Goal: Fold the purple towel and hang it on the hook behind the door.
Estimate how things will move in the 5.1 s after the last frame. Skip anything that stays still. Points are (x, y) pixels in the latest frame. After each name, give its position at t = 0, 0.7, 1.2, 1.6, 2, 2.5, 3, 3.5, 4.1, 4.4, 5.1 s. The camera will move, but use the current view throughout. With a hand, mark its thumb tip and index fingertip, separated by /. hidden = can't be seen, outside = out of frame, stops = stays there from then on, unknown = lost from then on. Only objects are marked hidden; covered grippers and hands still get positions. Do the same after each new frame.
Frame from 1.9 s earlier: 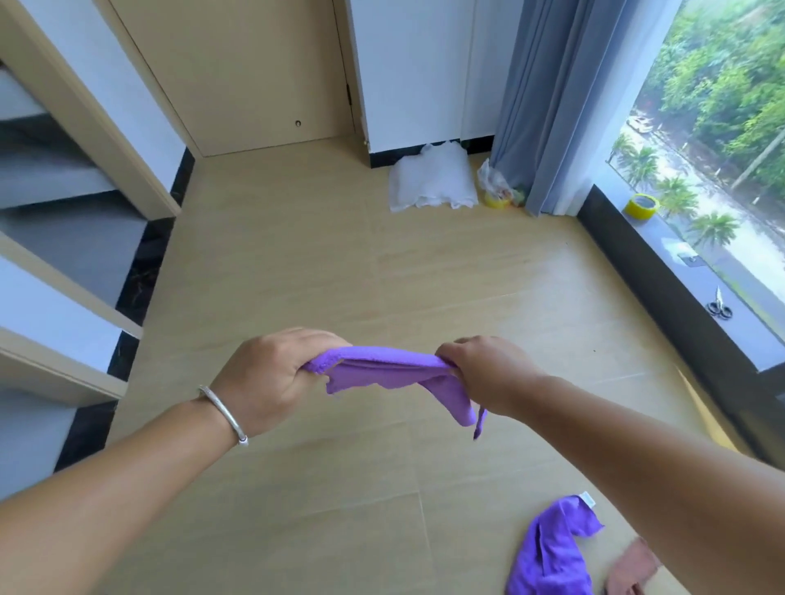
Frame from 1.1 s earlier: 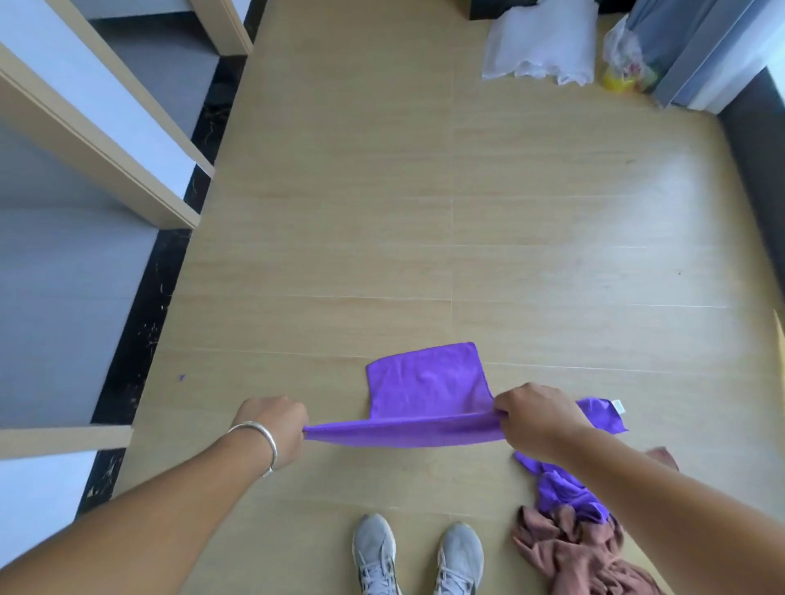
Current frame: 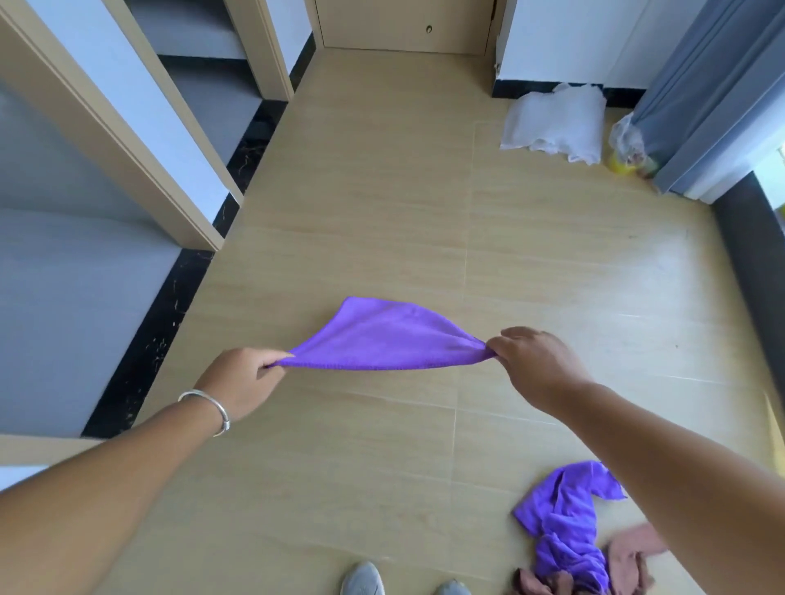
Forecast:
purple towel: (386, 339) (383, 441) (384, 412) (386, 409) (390, 379) (392, 384) (391, 382) (391, 381) (399, 431) (414, 432) (394, 153)
left hand: (277, 367)/(297, 364) (306, 501)/(314, 509) (330, 358)/(329, 348) (371, 431)/(367, 409) (374, 402)/(375, 381) (351, 432)/(354, 415) (347, 425)/(358, 412) (344, 429)/(356, 410) (335, 433)/(357, 415) (333, 416)/(370, 415) outside/(160, 62)
right hand: (503, 351)/(497, 356) (452, 484)/(452, 488) (431, 352)/(434, 346) (405, 427)/(403, 410) (405, 403)/(401, 387) (416, 435)/(414, 416) (427, 431)/(416, 419) (426, 430)/(416, 416) (450, 437)/(443, 439) (494, 420)/(475, 417) (720, 14)/(612, 55)

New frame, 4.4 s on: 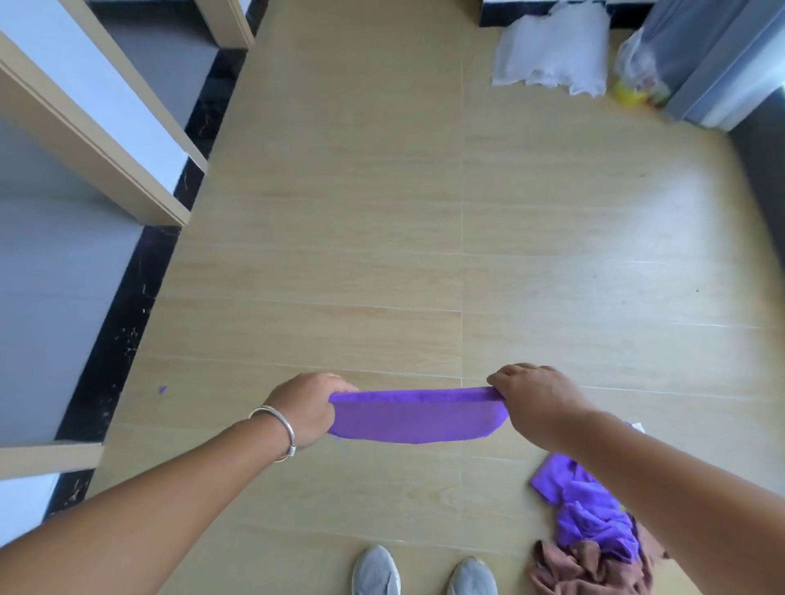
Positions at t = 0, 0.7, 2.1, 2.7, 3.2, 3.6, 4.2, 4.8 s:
purple towel: (417, 415) hidden hidden hidden hidden hidden hidden outside

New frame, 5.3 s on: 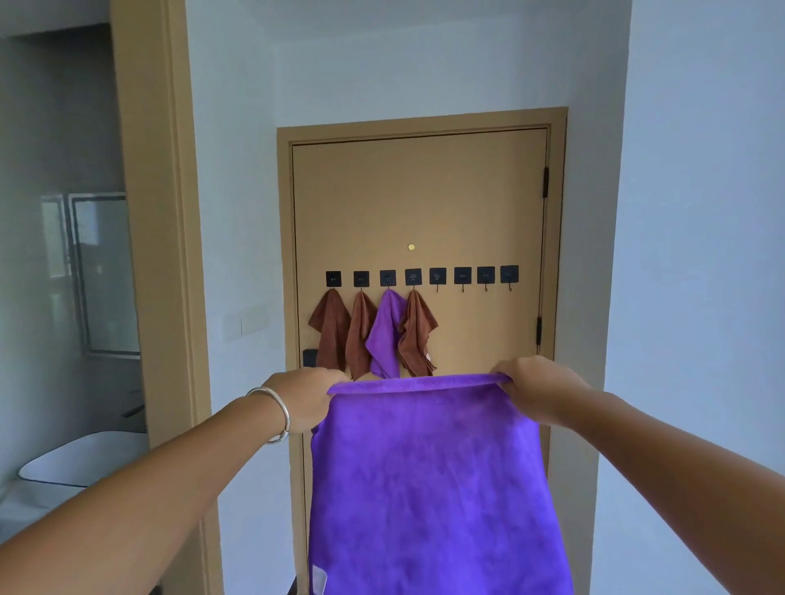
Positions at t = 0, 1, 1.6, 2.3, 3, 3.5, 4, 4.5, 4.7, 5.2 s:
purple towel: (435, 491) (440, 343) (423, 312) (450, 307) (440, 309) (444, 312) (438, 313) (438, 313) hidden hidden
left hand: (340, 388)/(348, 398) (391, 312)/(397, 318) (388, 299)/(400, 302) (411, 294)/(427, 288) (426, 312)/(431, 311) (426, 305)/(430, 304) (478, 305)/(478, 293) (513, 329)/(525, 311) (531, 339)/(548, 318) (566, 420)/(608, 382)
right hand: (501, 372)/(493, 385) (483, 307)/(479, 316) (469, 299)/(460, 304) (465, 291)/(451, 290) (447, 306)/(443, 294) (449, 325)/(448, 319) (500, 312)/(502, 297) (525, 338)/(540, 322) (541, 355)/(562, 338) (563, 455)/(611, 439)

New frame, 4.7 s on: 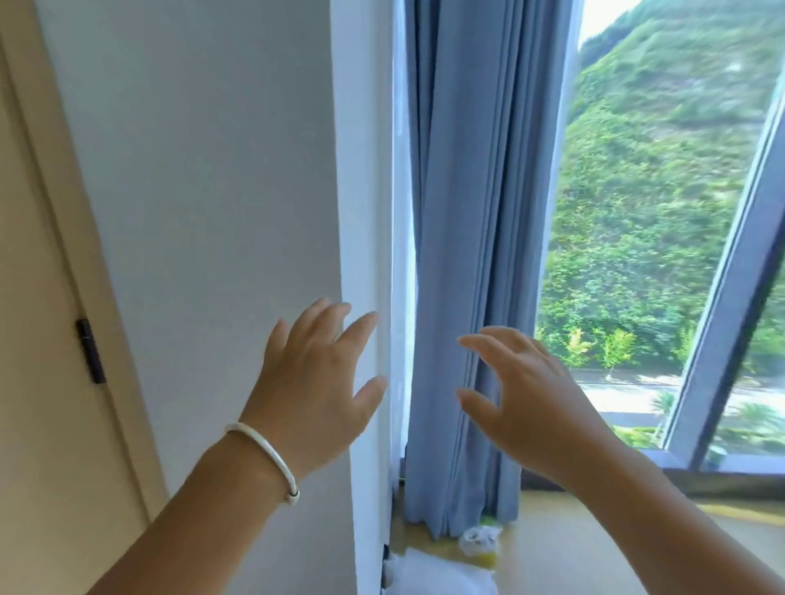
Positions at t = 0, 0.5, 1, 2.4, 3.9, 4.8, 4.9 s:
left hand: (385, 367)/(374, 304) outside unknown
right hand: (454, 385)/(455, 329) outside unknown

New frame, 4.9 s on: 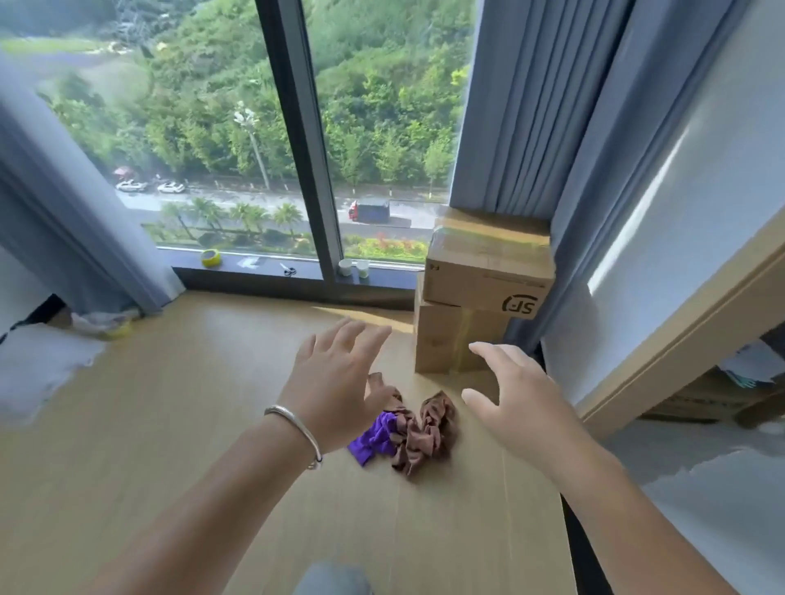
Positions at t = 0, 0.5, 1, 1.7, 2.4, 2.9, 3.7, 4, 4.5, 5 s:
purple towel: (375, 438) (375, 438) (375, 438) (375, 438) (341, 386) (281, 353) (308, 490) (326, 520) (284, 531) (199, 533)
left hand: (394, 377)/(389, 317) (341, 386)/(338, 362) (349, 419)/(343, 405) (348, 395)/(353, 385) (323, 355)/(317, 354) (250, 334)/(244, 338) (307, 590)/(312, 586) outside outside outside
right hand: (465, 385)/(468, 338) (394, 376)/(393, 352) (367, 403)/(361, 390) (361, 405)/(366, 397) (327, 373)/(331, 373) (301, 336)/(301, 338) (347, 443)/(346, 452) (357, 465)/(358, 473) (289, 446)/(283, 458) (237, 427)/(225, 443)

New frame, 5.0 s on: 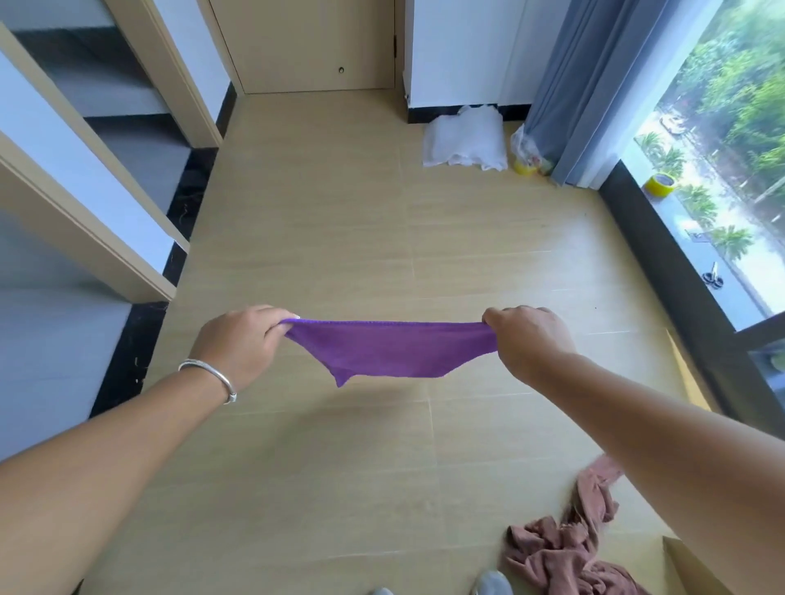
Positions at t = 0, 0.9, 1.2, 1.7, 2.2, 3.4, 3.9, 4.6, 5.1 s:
purple towel: (390, 347) (388, 463) (388, 457) (391, 447) (390, 442) (468, 304) hidden hidden outside
left hand: (281, 318)/(298, 317) (333, 527)/(338, 529) (329, 445)/(331, 444) (365, 443)/(365, 422) (371, 490)/(380, 479) (272, 258)/(310, 271) unknown
right hand: (519, 328)/(492, 322) (462, 498)/(459, 502) (432, 416)/(432, 416) (414, 425)/(406, 412) (433, 484)/(423, 473) (585, 228)/(561, 227) unknown

